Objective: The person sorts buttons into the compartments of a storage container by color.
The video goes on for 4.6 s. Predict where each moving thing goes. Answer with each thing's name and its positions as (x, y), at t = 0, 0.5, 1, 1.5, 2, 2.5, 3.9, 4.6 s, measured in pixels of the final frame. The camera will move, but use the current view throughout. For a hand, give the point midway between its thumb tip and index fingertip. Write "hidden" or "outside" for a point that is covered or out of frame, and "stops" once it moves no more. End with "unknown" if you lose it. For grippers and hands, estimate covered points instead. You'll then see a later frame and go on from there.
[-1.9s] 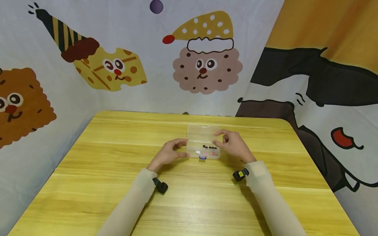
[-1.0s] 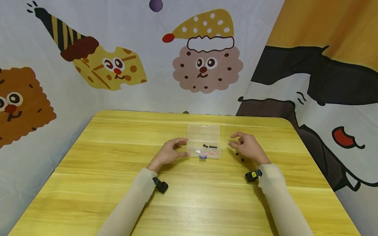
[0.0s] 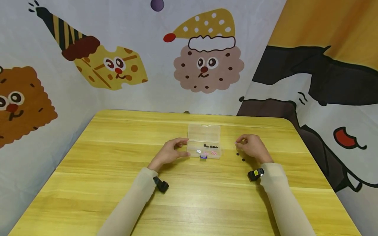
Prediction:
small pink button: (237, 146) (236, 145) (236, 145) (235, 145) (233, 145) (231, 146) (217, 146) (212, 146)
right hand: (238, 144) (237, 144) (237, 145) (237, 145) (235, 145) (232, 146) (217, 147) (214, 147)

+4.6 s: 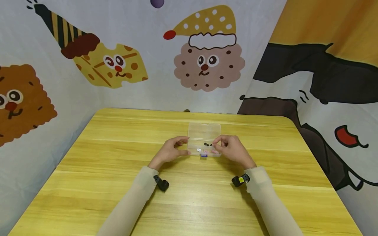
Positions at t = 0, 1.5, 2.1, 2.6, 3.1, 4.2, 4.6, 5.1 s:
small black button: (238, 153) (238, 153) (238, 153) (238, 153) (238, 152) (237, 152) (234, 149) (230, 148)
right hand: (214, 145) (235, 147) (239, 150) (240, 153) (240, 153) (239, 153) (237, 151) (231, 149)

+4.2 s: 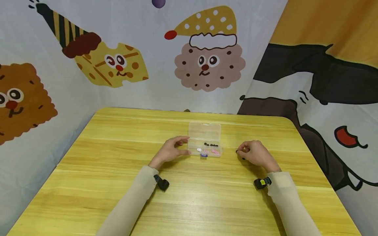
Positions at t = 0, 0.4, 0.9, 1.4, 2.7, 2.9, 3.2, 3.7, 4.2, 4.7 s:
small black button: (237, 151) (234, 149) (230, 148) (223, 145) (208, 139) (206, 139) (203, 140) (202, 145) stops
right hand: (239, 153) (237, 151) (231, 149) (225, 147) (210, 141) (208, 141) (205, 141) (206, 142) (213, 141) (222, 143)

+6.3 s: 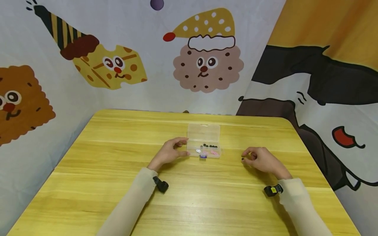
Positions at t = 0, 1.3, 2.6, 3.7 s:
small black button: (243, 159) (241, 156) (224, 138) (204, 139)
right hand: (244, 160) (244, 158) (226, 140) (206, 141)

